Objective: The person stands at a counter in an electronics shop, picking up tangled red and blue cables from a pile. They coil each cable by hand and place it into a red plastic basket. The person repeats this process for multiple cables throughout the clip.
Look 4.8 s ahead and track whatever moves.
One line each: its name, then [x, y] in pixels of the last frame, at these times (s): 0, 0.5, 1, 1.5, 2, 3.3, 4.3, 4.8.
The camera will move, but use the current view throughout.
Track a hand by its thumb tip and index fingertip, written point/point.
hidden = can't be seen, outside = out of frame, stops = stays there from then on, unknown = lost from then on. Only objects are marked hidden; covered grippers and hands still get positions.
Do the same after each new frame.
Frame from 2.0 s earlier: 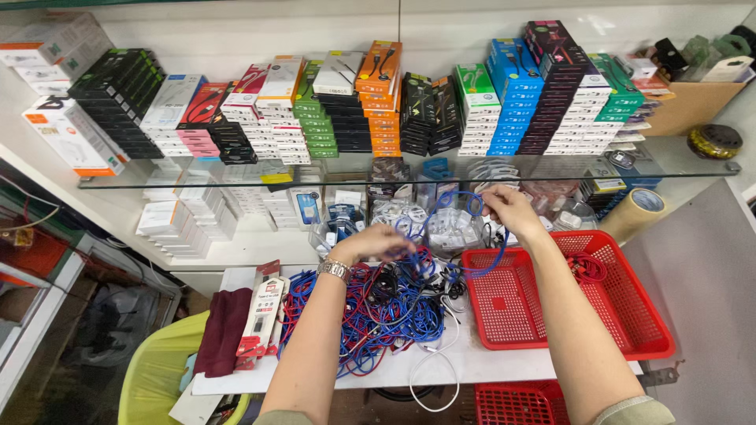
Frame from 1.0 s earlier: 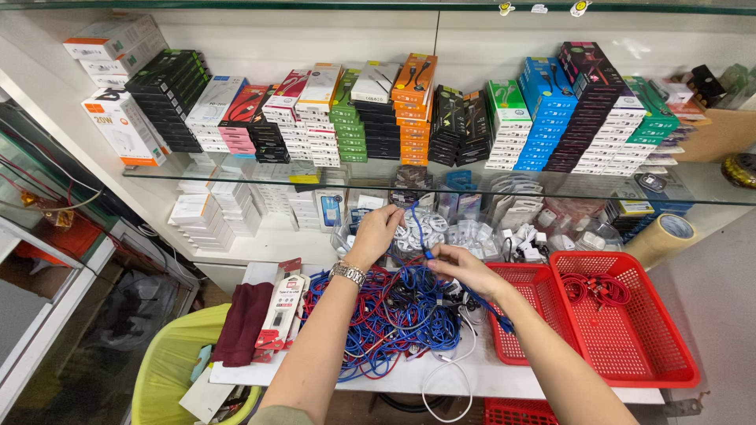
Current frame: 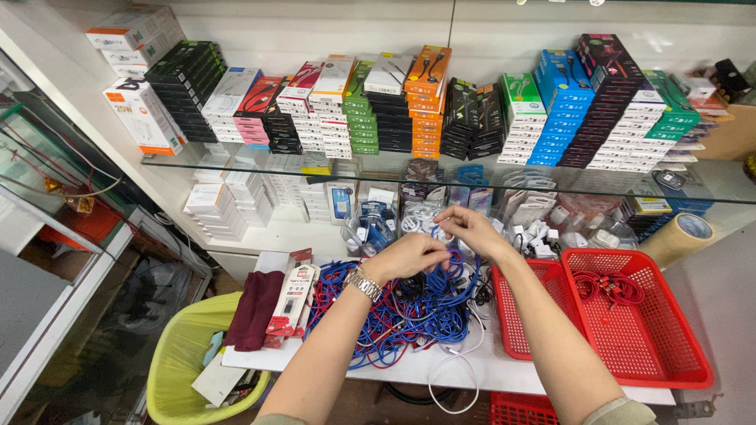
blue braided cable: [456, 253] [429, 219] [422, 215] [432, 226] [451, 193] [425, 233] [457, 213] [472, 215]
left hand: [443, 254]/[440, 264] [392, 217]/[393, 220] [399, 227]/[405, 232] [429, 237]/[423, 244] [398, 228]/[397, 228] [395, 225]/[396, 235] [427, 210]/[434, 222] [466, 233]/[468, 229]
right hand: [444, 227]/[439, 225] [445, 225]/[434, 228] [428, 221]/[433, 194] [436, 208]/[438, 206] [468, 189]/[462, 205] [430, 226]/[429, 209] [476, 222]/[466, 230] [501, 175]/[491, 179]

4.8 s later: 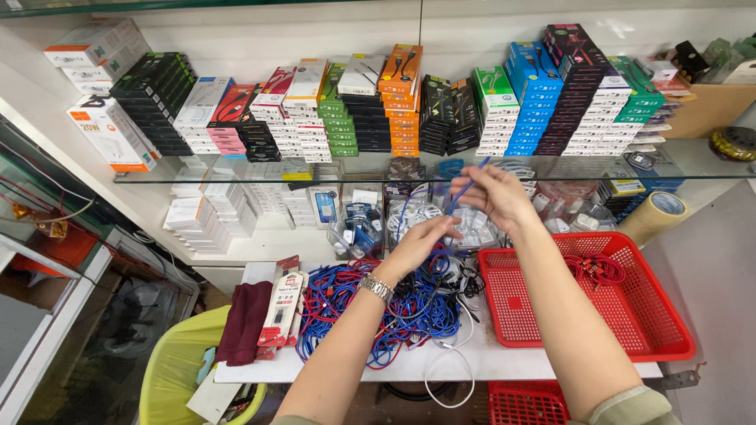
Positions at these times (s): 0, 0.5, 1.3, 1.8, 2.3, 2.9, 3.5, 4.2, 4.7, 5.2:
blue braided cable: [452, 210] [411, 252] [400, 230] [370, 231] [368, 228] [388, 221] [333, 171] [410, 219] [379, 225] [346, 213]
left hand: [447, 228]/[450, 224] [414, 233]/[411, 235] [392, 220]/[399, 235] [365, 198]/[382, 202] [363, 197]/[378, 194] [373, 213]/[398, 229] [341, 165]/[346, 154] [378, 248]/[372, 263] [371, 207]/[385, 222] [357, 209]/[364, 206]
right hand: [477, 169]/[468, 174] [438, 222]/[437, 202] [413, 218]/[407, 217] [376, 278]/[380, 285] [390, 265]/[389, 278] [421, 194]/[417, 196] [414, 258]/[410, 265] [523, 155]/[516, 162] [427, 234]/[422, 204] [389, 266]/[382, 274]

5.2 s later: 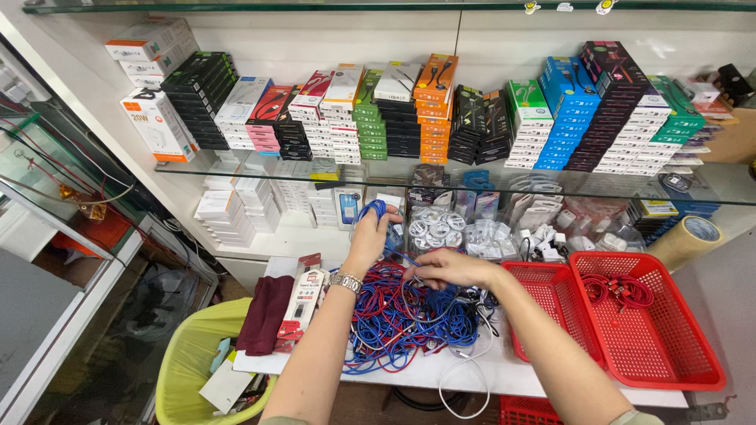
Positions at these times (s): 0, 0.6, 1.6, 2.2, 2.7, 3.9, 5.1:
blue braided cable: [378, 215] [342, 215] [389, 241] [427, 207] [423, 251] [423, 258] [433, 250]
left hand: [390, 211]/[396, 209] [335, 222]/[330, 225] [399, 245]/[372, 265] [414, 174]/[433, 165] [430, 242]/[427, 269] [431, 231]/[447, 261] [433, 249]/[425, 242]
right hand: [417, 271]/[409, 278] [500, 211]/[495, 217] [479, 218]/[478, 218] [428, 261]/[428, 272] [469, 224]/[466, 225] [433, 260]/[430, 242] [438, 264]/[442, 254]

